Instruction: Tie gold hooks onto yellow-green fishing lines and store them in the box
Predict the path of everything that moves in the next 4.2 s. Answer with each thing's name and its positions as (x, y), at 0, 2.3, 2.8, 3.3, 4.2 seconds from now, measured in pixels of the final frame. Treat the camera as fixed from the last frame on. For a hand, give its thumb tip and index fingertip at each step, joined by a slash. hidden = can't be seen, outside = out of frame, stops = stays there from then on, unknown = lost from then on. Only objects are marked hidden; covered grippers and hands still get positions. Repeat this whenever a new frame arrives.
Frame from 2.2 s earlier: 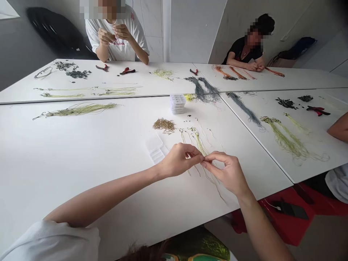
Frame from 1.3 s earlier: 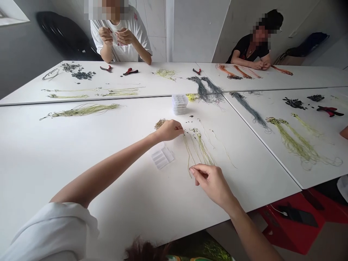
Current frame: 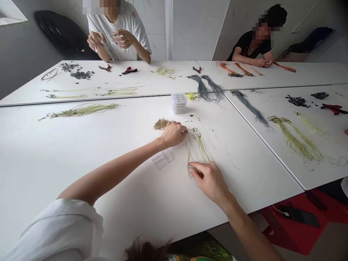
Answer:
left hand: (185, 133)/(187, 133) (190, 129)/(190, 132) (192, 127)/(189, 130) (193, 126)/(190, 130) (195, 130)/(192, 132)

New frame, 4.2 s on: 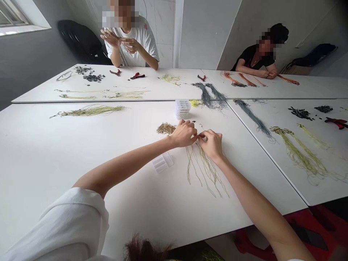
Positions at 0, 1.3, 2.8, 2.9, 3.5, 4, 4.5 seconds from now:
yellow-green fishing line: (207, 147) (213, 148) (223, 151) (223, 151) (215, 154) (209, 155) (204, 159)
left hand: (198, 136)/(194, 137) (200, 129)/(201, 133) (194, 133)/(193, 137) (192, 132)/(191, 137) (208, 133)/(205, 140) (203, 138)/(202, 144) (197, 145)/(199, 149)
right hand: (201, 137)/(199, 138) (211, 131)/(210, 133) (217, 136)/(216, 137) (217, 136)/(216, 137) (210, 139)/(210, 141) (205, 145)/(205, 146) (200, 150)/(201, 151)

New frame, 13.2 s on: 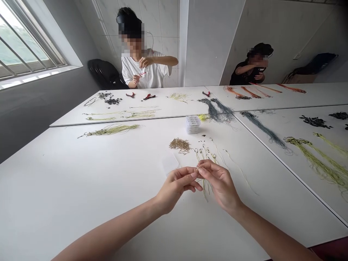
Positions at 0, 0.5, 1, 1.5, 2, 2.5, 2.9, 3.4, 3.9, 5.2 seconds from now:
yellow-green fishing line: (201, 177) (198, 177) (209, 167) (242, 169) (230, 179) (220, 177) (213, 177) (210, 179) (208, 180) (205, 184)
gold fishing hook: hidden hidden hidden hidden hidden hidden (200, 167) (202, 171) (200, 170) (195, 174)
left hand: (198, 174)/(203, 177) (196, 174)/(198, 185) (198, 178)/(198, 186) (187, 155)/(186, 161) (185, 152)/(186, 156) (185, 154)/(185, 159) (201, 165)/(199, 175) (204, 170)/(200, 179) (202, 173)/(200, 179) (193, 172)/(192, 177)
right hand: (201, 169)/(200, 174) (199, 171)/(198, 173) (228, 152)/(227, 152) (268, 154)/(266, 155) (234, 166)/(234, 164) (219, 168)/(216, 167) (212, 164)/(207, 164) (209, 167)/(205, 168) (204, 171)/(201, 172) (198, 177)/(196, 179)

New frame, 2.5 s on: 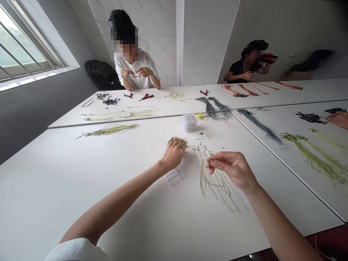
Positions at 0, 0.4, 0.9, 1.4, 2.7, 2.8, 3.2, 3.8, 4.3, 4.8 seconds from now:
yellow-green fishing line: (213, 173) (207, 173) (204, 175) (202, 176) (200, 180) stops
gold fishing hook: hidden (195, 164) (197, 167) (195, 166) (190, 170) (191, 170) (189, 169) (188, 170) (192, 171) (191, 170)
left hand: (181, 152)/(182, 157) (196, 162)/(194, 171) (198, 166)/(194, 175) (197, 169)/(195, 176) (188, 168)/(188, 173) (188, 169)/(188, 174) (185, 164)/(185, 170) (186, 160)/(188, 166) (190, 169)/(192, 176) (189, 168)/(189, 174)
right hand: (212, 163)/(209, 162) (206, 160)/(202, 161) (203, 163)/(200, 164) (198, 167)/(196, 169) (193, 173)/(191, 175) (193, 175)/(191, 178) (193, 174)/(193, 178) (195, 173)/(195, 177) (196, 170)/(196, 178) (195, 172)/(199, 179)

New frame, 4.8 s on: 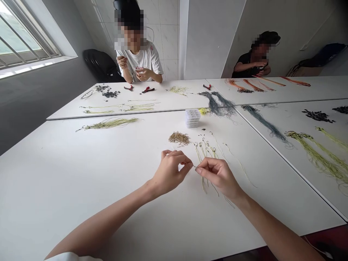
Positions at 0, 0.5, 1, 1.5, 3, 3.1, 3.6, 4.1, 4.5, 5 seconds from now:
yellow-green fishing line: (204, 176) (204, 175) (203, 173) (203, 176) (202, 178) (202, 178) (200, 175) (201, 173) (201, 175) (200, 186)
gold fishing hook: (194, 167) (195, 166) (193, 162) (194, 168) (196, 171) (196, 170) (198, 170) (196, 168) (196, 171) (194, 181)
left hand: (191, 164)/(192, 170) (194, 164)/(192, 171) (189, 160)/(189, 167) (193, 167)/(193, 172) (195, 173)/(190, 179) (195, 172)/(190, 179) (196, 170)/(190, 177) (194, 168)/(196, 168) (194, 175)/(197, 174) (193, 183)/(198, 186)
right hand: (199, 169)/(202, 176) (199, 166)/(200, 173) (198, 165)/(199, 169) (198, 170)/(198, 171) (200, 169)/(202, 171) (200, 168)/(201, 172) (203, 168)/(200, 164) (202, 170)/(202, 172) (202, 172)/(203, 175) (197, 184)/(195, 187)

